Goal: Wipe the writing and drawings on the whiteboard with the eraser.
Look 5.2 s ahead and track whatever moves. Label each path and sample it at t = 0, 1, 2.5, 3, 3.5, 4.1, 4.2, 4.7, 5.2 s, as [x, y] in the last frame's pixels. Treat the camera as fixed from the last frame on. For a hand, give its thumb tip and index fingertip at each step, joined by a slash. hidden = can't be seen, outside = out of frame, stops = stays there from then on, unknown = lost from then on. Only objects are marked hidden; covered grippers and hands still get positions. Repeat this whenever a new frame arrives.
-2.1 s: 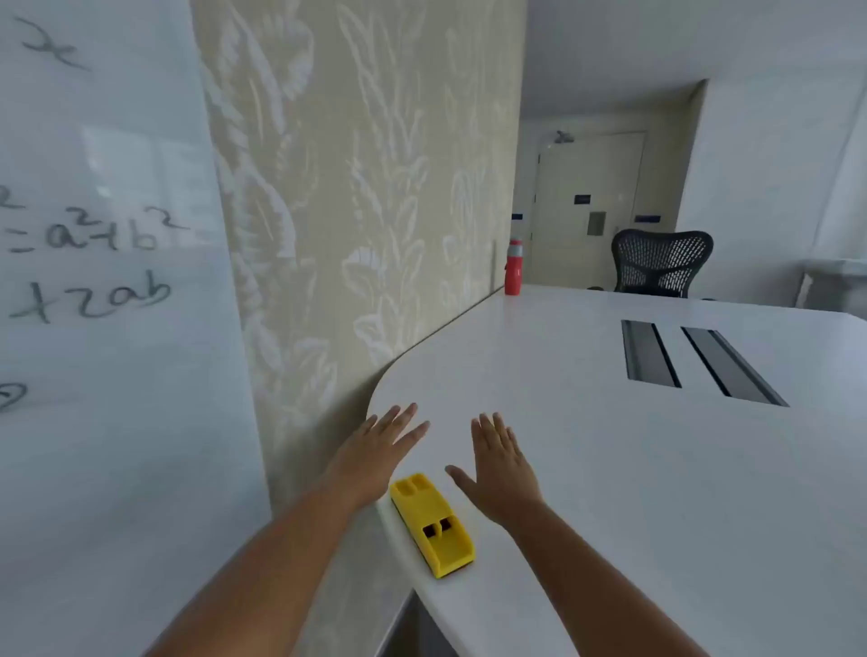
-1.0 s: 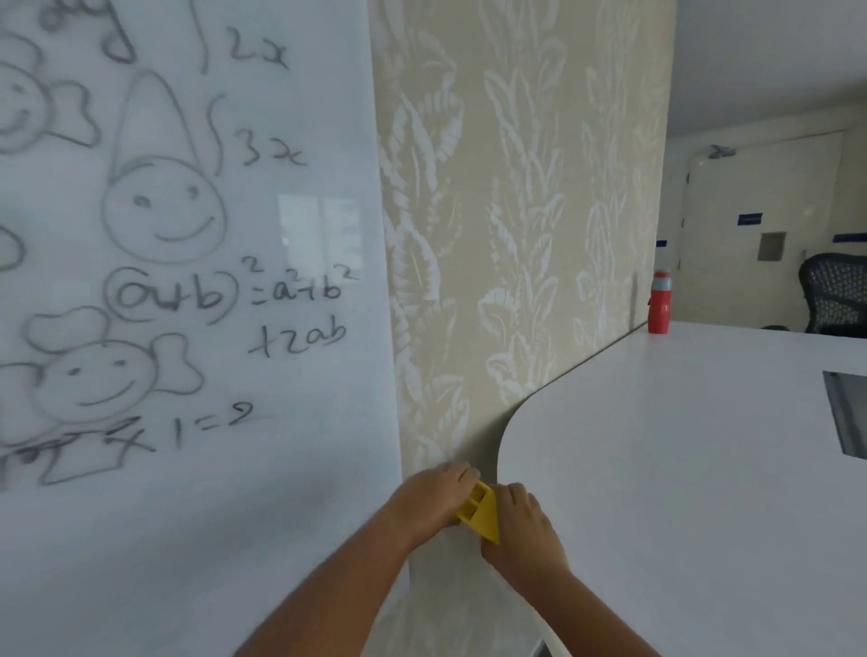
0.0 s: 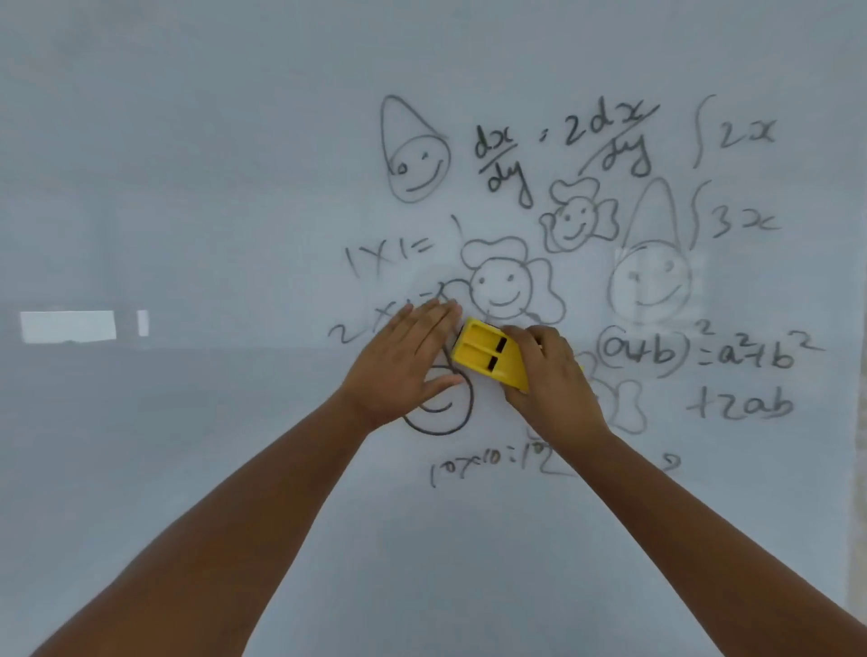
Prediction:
yellow whiteboard eraser: [499, 359] [345, 342] [410, 184] [385, 195] [416, 166] [400, 109] [386, 130] [446, 162] [439, 285]
left hand: [460, 372]/[447, 311] [300, 291]/[299, 250] [303, 293]/[290, 254] [299, 294]/[292, 253] [351, 264]/[348, 221] [344, 265]/[338, 219] [343, 267]/[337, 219] [342, 272]/[343, 223] [342, 272]/[346, 225]
right hand: [509, 388]/[506, 333] [353, 371]/[347, 325] [412, 206]/[425, 154] [390, 219]/[396, 169] [421, 192]/[428, 137] [401, 136]/[409, 78] [394, 156]/[395, 98] [444, 188]/[460, 132] [439, 314]/[449, 270]

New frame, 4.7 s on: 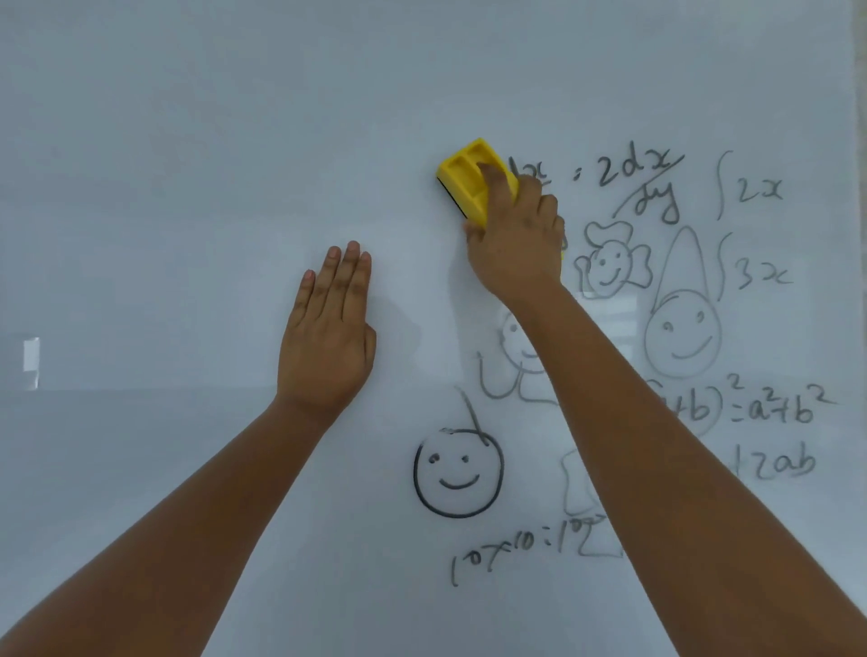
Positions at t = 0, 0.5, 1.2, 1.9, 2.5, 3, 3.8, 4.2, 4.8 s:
yellow whiteboard eraser: [490, 192] [478, 334] [493, 412] [441, 522] [508, 583] [634, 498] [648, 490] [681, 505] [799, 438]
left hand: [350, 315]/[353, 255] [348, 316]/[355, 259] [350, 313]/[356, 258] [349, 313]/[357, 259] [352, 314]/[355, 259] [350, 314]/[356, 259] [467, 339]/[452, 290] stops
right hand: [473, 222]/[495, 162] [465, 367]/[479, 316] [471, 445]/[490, 391] [437, 559]/[437, 494] [500, 600]/[498, 553] [607, 515]/[633, 472] [627, 522]/[650, 463] [663, 518]/[675, 480] [770, 450]/[819, 427]

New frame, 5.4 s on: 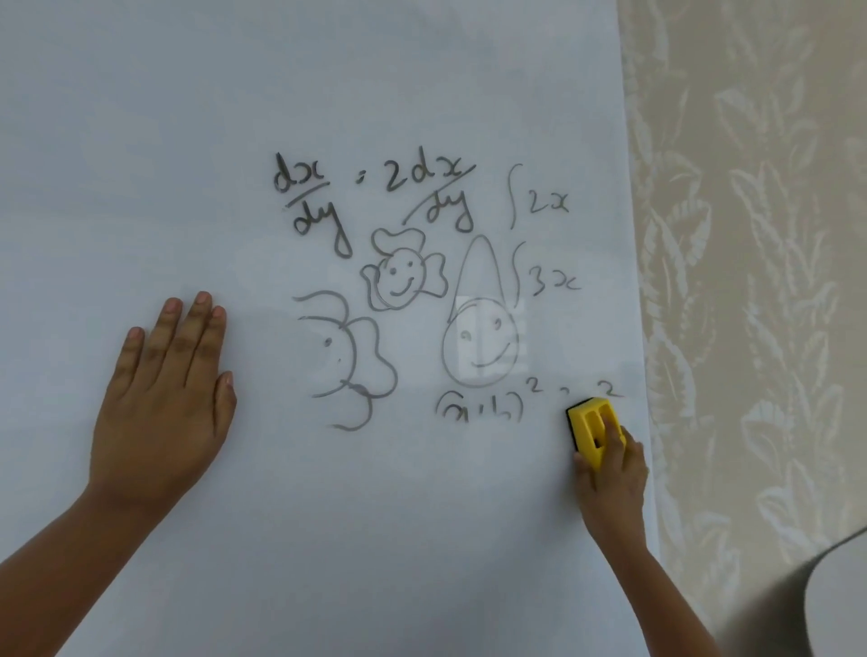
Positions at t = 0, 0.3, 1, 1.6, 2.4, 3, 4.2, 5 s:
yellow whiteboard eraser: [597, 438] [588, 399] [519, 400] [466, 399] [355, 425] [421, 378] [377, 285] [368, 297]
right hand: [579, 456]/[609, 421] [568, 415]/[600, 380] [500, 414]/[529, 380] [447, 413]/[471, 371] [343, 444]/[346, 395] [404, 394]/[418, 353] [355, 303]/[380, 268] [347, 321]/[369, 283]

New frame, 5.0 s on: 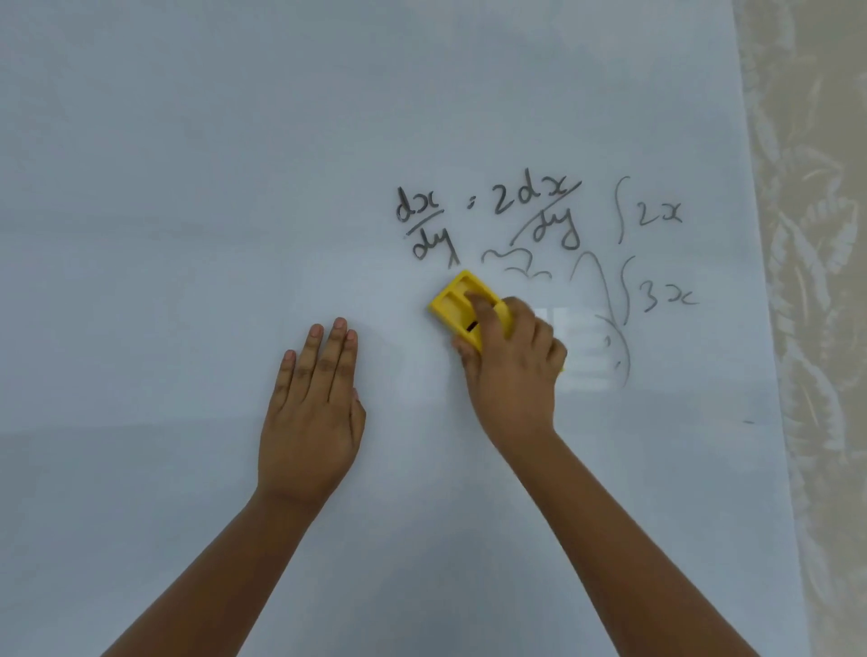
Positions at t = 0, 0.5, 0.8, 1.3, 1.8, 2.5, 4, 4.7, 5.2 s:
yellow whiteboard eraser: [478, 316] [471, 282] [440, 294] [455, 234] [483, 192] [555, 232] [656, 197] [641, 226] [698, 266]
left hand: [343, 383]/[338, 331] [344, 384]/[340, 332] [346, 384]/[341, 332] [345, 385]/[339, 333] [346, 384]/[340, 332] [420, 293]/[402, 248] stops
right hand: [459, 339]/[479, 302] [455, 301]/[475, 262] [427, 313]/[442, 269] [435, 254]/[458, 214] [463, 208]/[495, 171] [535, 245]/[566, 208] [635, 194]/[678, 174] [622, 233]/[663, 200] [675, 258]/[720, 234]

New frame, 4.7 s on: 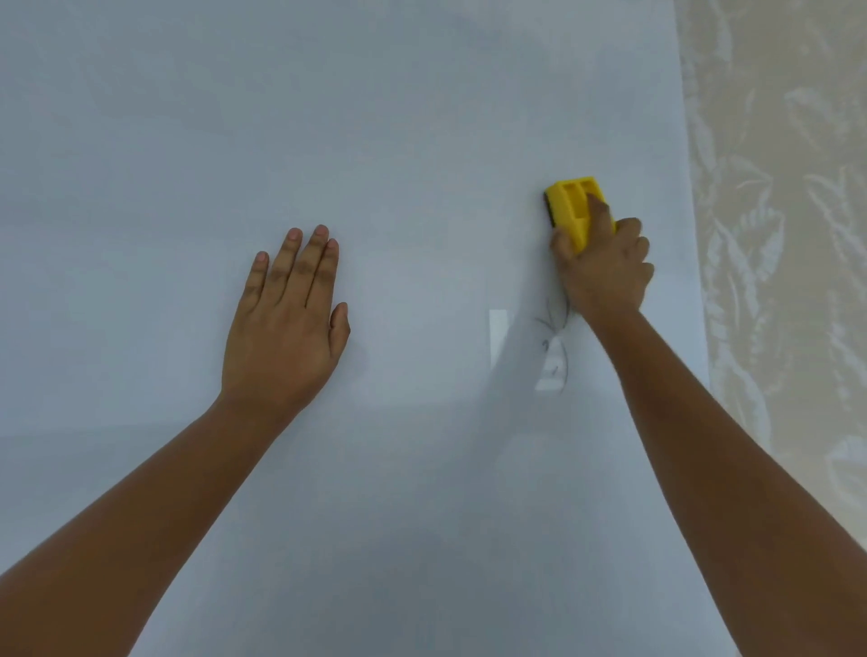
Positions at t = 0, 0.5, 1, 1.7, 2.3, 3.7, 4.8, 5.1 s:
yellow whiteboard eraser: [583, 225] [638, 269] [627, 313] [549, 413] [683, 466] [476, 428] [466, 497] [428, 305]
left hand: [336, 296]/[319, 240] [336, 296]/[318, 239] [337, 296]/[320, 239] [337, 299]/[320, 242] [389, 361]/[386, 305] [207, 399]/[217, 331] [176, 394]/[176, 327] [177, 397]/[179, 327]
right hand: [563, 232]/[604, 199] [616, 260]/[659, 237] [602, 315]/[647, 286] [524, 439]/[558, 391] [662, 458]/[713, 439] [448, 443]/[484, 401] [435, 509]/[472, 460] [398, 313]/[446, 275]

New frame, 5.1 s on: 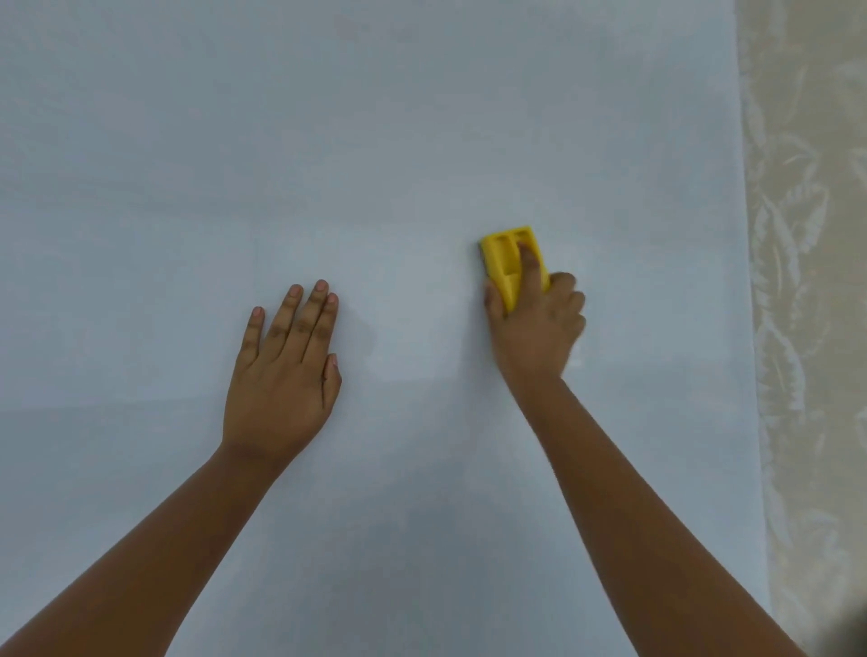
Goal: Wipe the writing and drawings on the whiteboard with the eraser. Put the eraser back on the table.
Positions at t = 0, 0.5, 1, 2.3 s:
yellow whiteboard eraser: [516, 275] [400, 416] [596, 530] outside
left hand: [327, 349]/[322, 294] [379, 425]/[392, 367] [564, 525]/[555, 481] outside
right hand: [491, 282]/[531, 249] [408, 449]/[398, 394] [620, 574]/[603, 502] outside

